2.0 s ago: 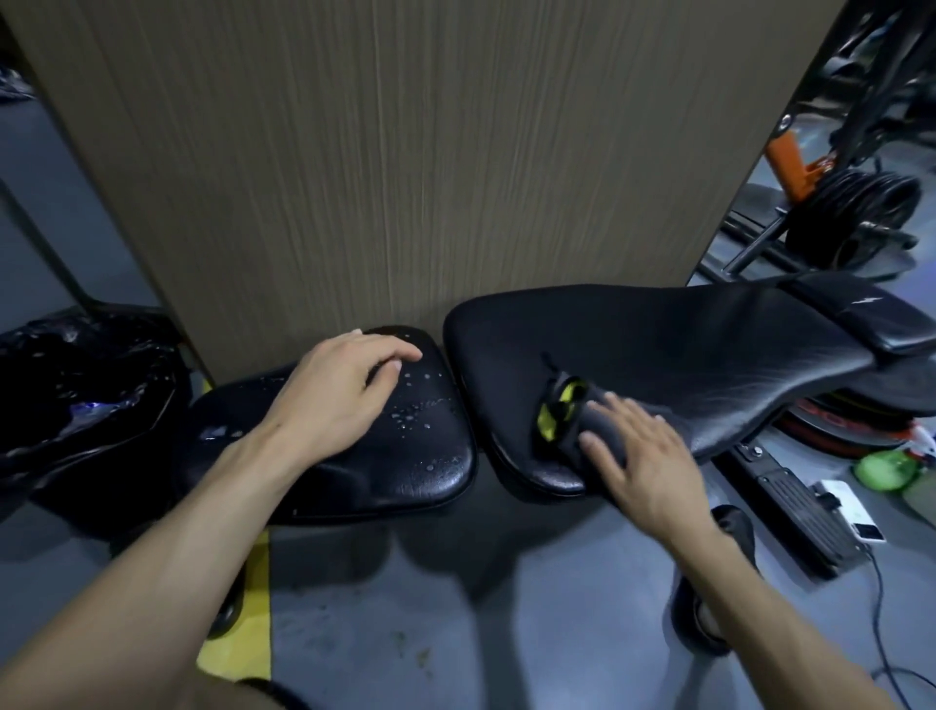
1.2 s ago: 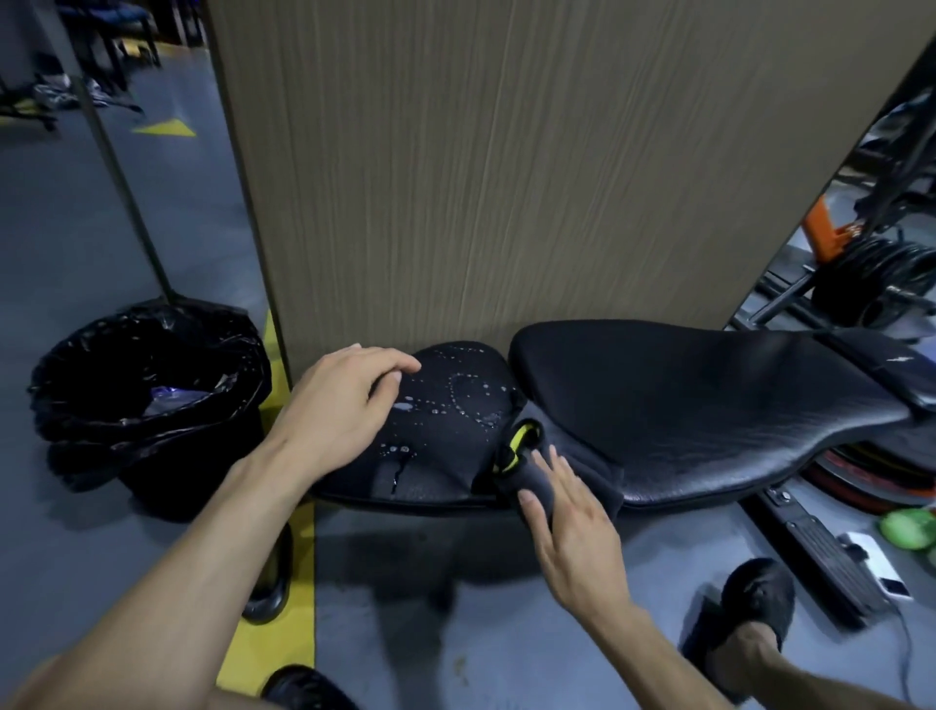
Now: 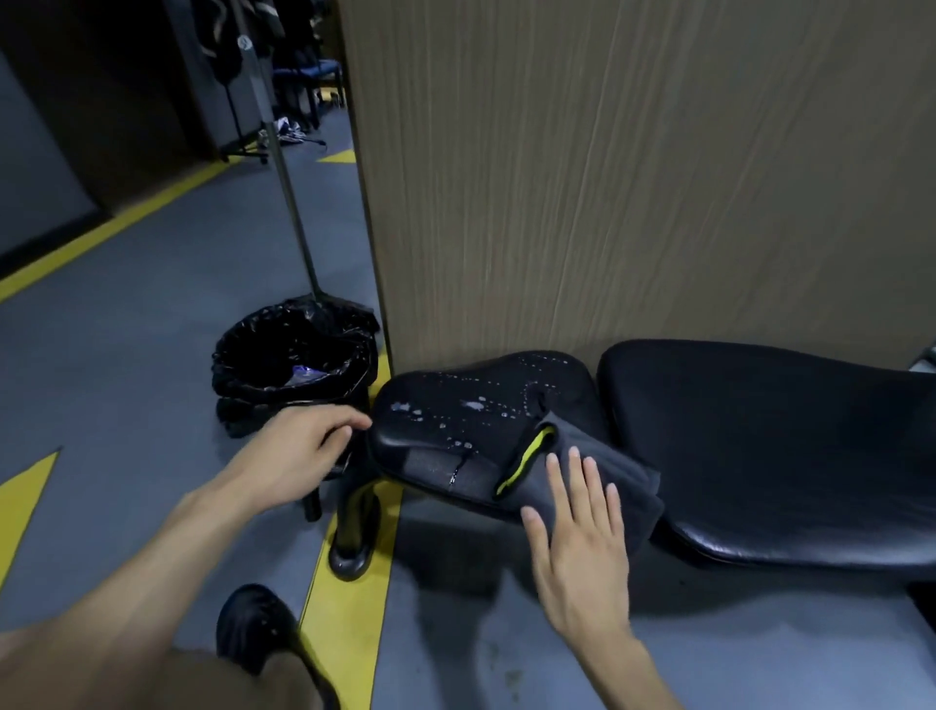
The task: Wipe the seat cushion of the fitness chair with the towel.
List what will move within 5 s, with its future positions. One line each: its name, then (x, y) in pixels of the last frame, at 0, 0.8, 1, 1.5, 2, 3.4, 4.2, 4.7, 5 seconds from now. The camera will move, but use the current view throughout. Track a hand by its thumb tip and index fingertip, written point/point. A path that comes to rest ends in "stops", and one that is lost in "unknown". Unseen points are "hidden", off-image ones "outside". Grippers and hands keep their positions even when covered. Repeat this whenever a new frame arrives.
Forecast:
dark gray towel with yellow lining: (578, 476) (431, 449) (393, 393) (381, 393) (451, 360) (561, 398) (520, 340) (546, 421) (560, 402)
left hand: (346, 425)/(372, 420) (270, 370)/(305, 362) (269, 365)/(305, 355) (294, 371)/(328, 364) (302, 372)/(336, 365) (405, 369)/(394, 357) (400, 369)/(405, 364) (394, 373)/(405, 366) (392, 373)/(402, 364)
right hand: (531, 506)/(556, 460) (389, 495)/(393, 435) (347, 409)/(361, 375) (338, 414)/(354, 394) (418, 353)/(435, 356) (537, 426)/(543, 396) (512, 335)/(536, 344) (531, 449)/(535, 419) (537, 418)/(551, 378)

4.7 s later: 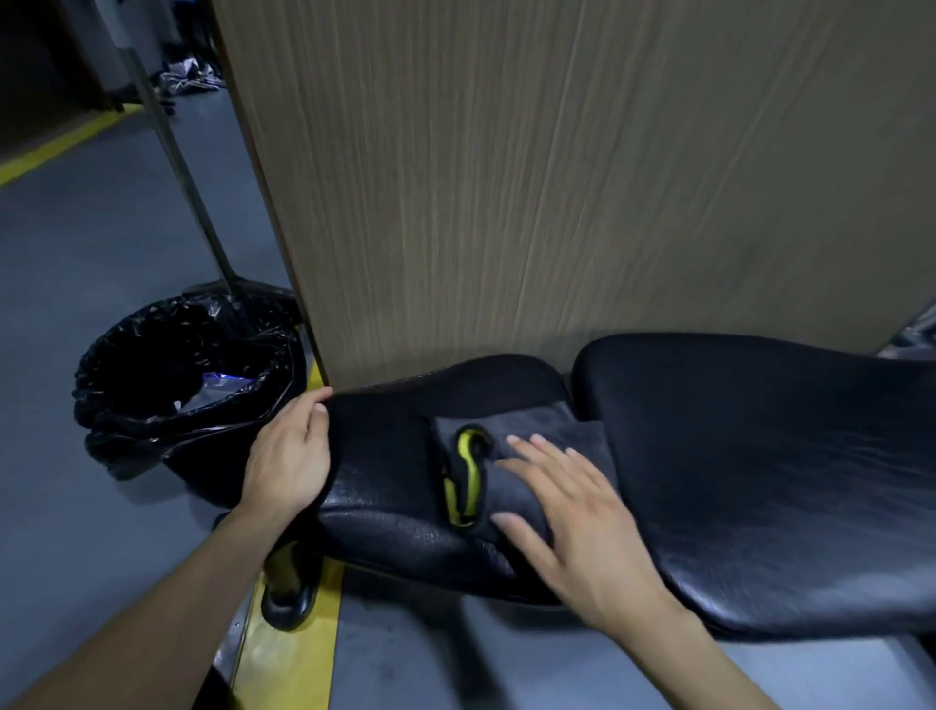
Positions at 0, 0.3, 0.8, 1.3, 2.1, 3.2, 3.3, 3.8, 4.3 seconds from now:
dark gray towel with yellow lining: (519, 468) (535, 439) (476, 358) (445, 375) (374, 440) (347, 471) (382, 494) (566, 606) (550, 454)
left hand: (315, 404)/(332, 390) (313, 404)/(328, 387) (309, 403)/(329, 386) (295, 407)/(295, 370) (265, 397)/(264, 368) (213, 429)/(239, 404) (234, 434)/(264, 410) (382, 475)/(412, 464) (449, 475)/(457, 444)
right hand: (501, 512)/(504, 462) (507, 467)/(521, 402) (448, 357)/(479, 355) (436, 387)/(446, 360) (359, 484)/(350, 441) (306, 580)/(272, 506) (363, 601)/(323, 521) (515, 691)/(505, 585) (564, 456)/(559, 419)

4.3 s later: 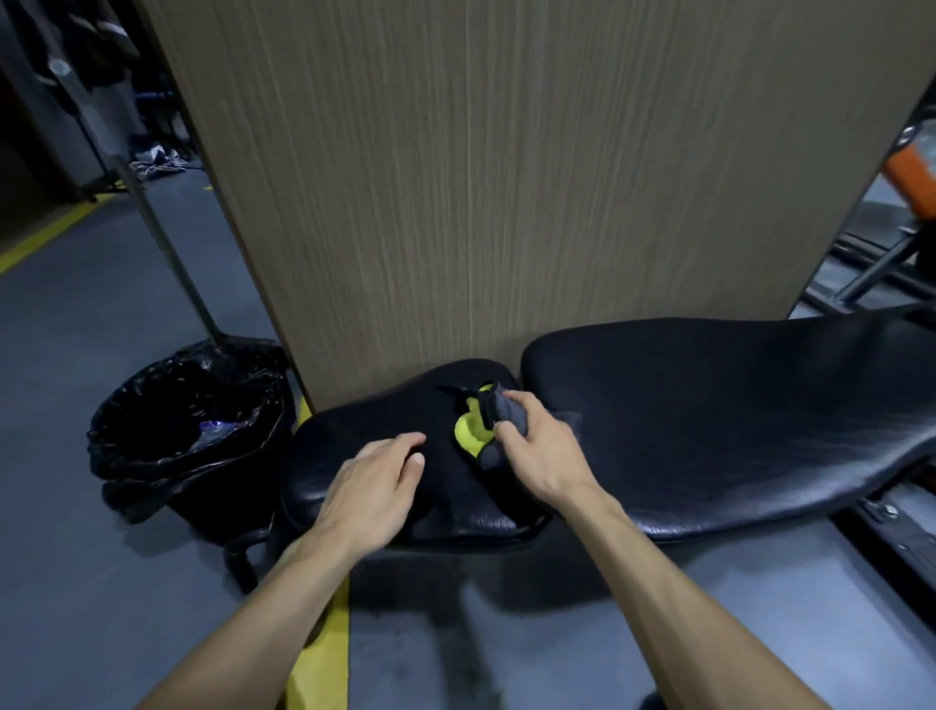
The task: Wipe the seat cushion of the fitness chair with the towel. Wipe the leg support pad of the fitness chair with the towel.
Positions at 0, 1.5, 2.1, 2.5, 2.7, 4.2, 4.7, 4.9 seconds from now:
dark gray towel with yellow lining: (494, 425) (458, 340) (321, 395) (453, 341) (420, 362) (264, 526) (457, 571) (484, 579)
left hand: (415, 451)/(421, 429) (334, 431)/(339, 403) (301, 456)/(300, 429) (301, 458)/(296, 445) (287, 467)/(292, 433) (176, 460)/(213, 453) (228, 471)/(264, 468) (265, 461)/(298, 460)
right hand: (504, 423)/(500, 397) (459, 345)/(473, 354) (311, 398)/(341, 396) (452, 338)/(478, 343) (416, 353)/(445, 353) (263, 584)/(284, 562) (467, 637)/(475, 612) (495, 587)/(537, 599)

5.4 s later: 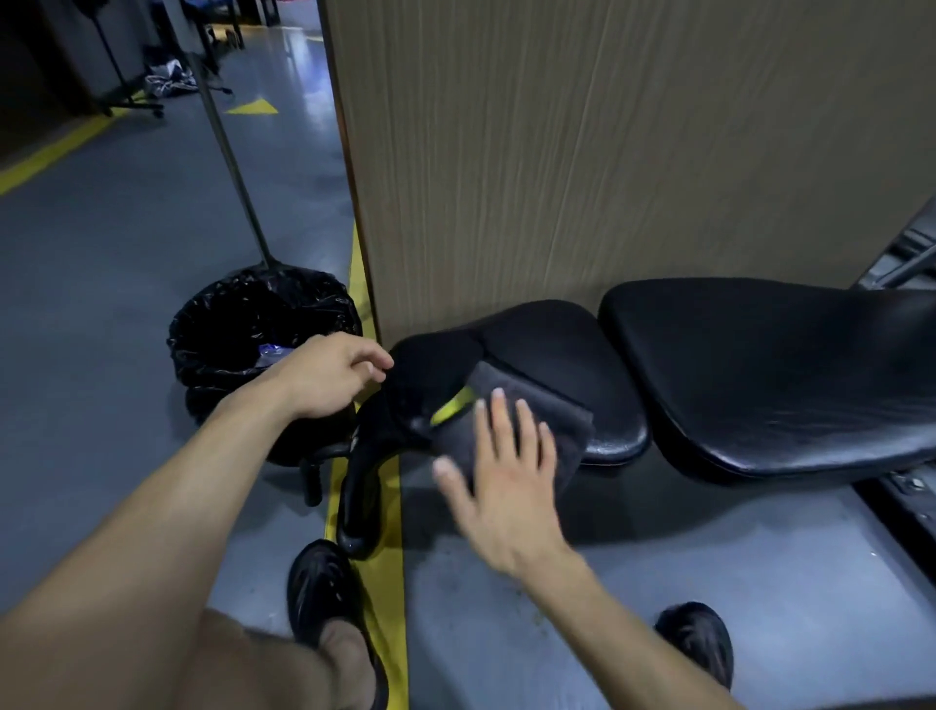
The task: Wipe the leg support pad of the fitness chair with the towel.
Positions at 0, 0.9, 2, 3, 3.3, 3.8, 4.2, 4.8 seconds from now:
dark gray towel with yellow lining: (515, 425) (508, 428) (616, 506) (700, 406) (689, 384) (701, 404) (755, 539) (712, 469)
left hand: (368, 361)/(393, 364) (401, 354)/(424, 359) (490, 373)/(516, 384) (585, 389)/(605, 397) (588, 382)/(607, 391) (622, 374)/(644, 379) (655, 394)/(678, 408) (654, 388)/(681, 403)
right hand: (444, 456)/(491, 403) (530, 472)/(489, 416) (640, 468)/(610, 483) (672, 430)/(707, 377) (666, 405)/(689, 352) (685, 437)/(718, 383) (768, 514)/(726, 521) (731, 452)/(700, 476)

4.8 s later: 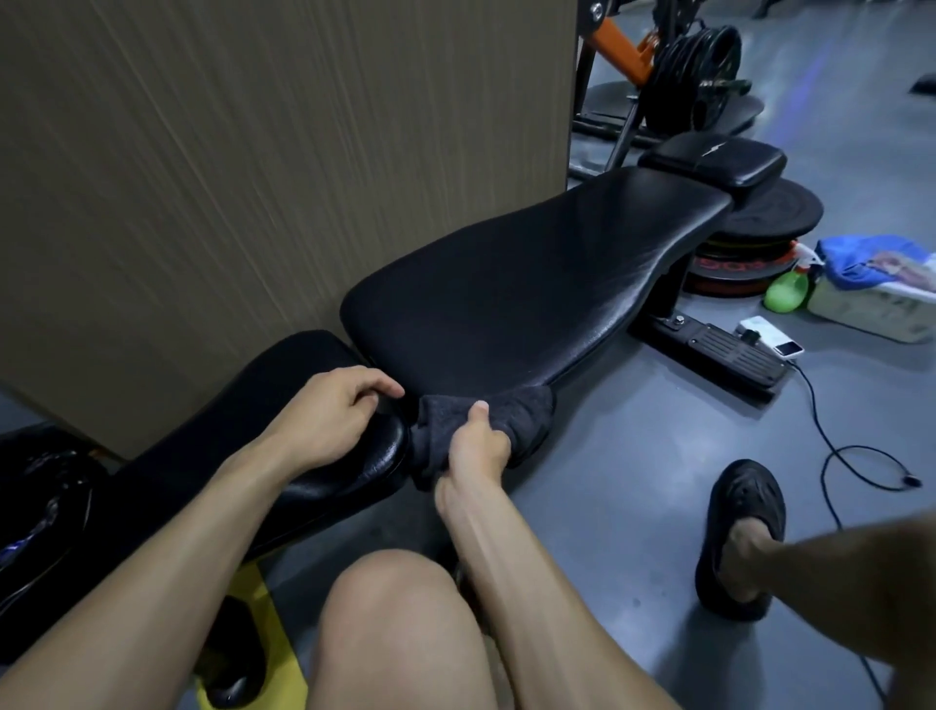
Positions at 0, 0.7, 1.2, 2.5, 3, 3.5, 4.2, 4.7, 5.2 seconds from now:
dark gray towel with yellow lining: (480, 425) (589, 347) (634, 299) (682, 240) (668, 253) (704, 227) (714, 218) (711, 227) (733, 194)
left hand: (371, 392)/(404, 392) (438, 368)/(474, 367) (510, 317)/(540, 307) (569, 288)/(572, 282) (601, 246)/(608, 242) (593, 260)/(605, 249) (609, 251)/(606, 250) (658, 207)/(659, 200) (654, 213)/(661, 202)
right hand: (479, 404)/(481, 433) (554, 345)/(613, 374) (610, 295)/(653, 315) (664, 231)/(703, 261) (655, 241)/(678, 265) (691, 224)/(716, 246) (696, 204)/(722, 238) (699, 201)/(689, 241) (734, 187)/(735, 202)

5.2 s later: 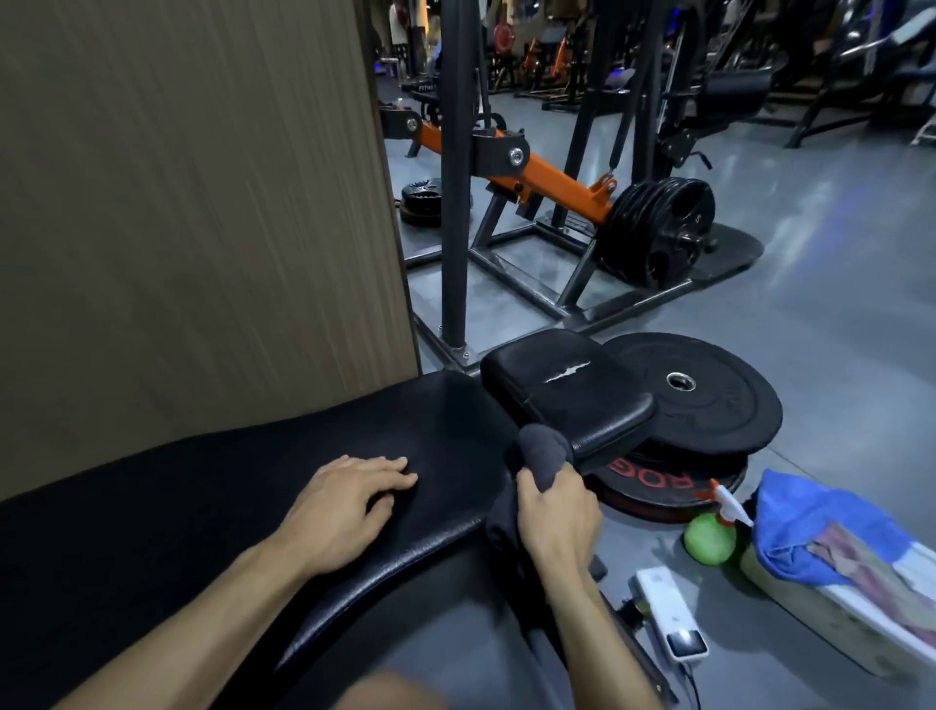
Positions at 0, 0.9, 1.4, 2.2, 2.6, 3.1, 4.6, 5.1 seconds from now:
dark gray towel with yellow lining: (535, 476) (585, 430) (558, 407) (467, 368) (518, 407) (555, 455) (654, 398) (636, 379)
left hand: (392, 497)/(417, 474) (447, 442)/(470, 440) (439, 456)/(465, 437) (442, 452)/(467, 435) (442, 455)/(467, 437) (448, 451)/(470, 436) (504, 421)/(518, 414) (500, 419)/(517, 412)
right hand: (532, 471)/(542, 485) (544, 427)/(625, 436) (533, 414)/(565, 376) (455, 357)/(471, 347) (499, 386)/(518, 372) (550, 441)/(571, 439) (637, 381)/(661, 388) (610, 369)/(616, 372)

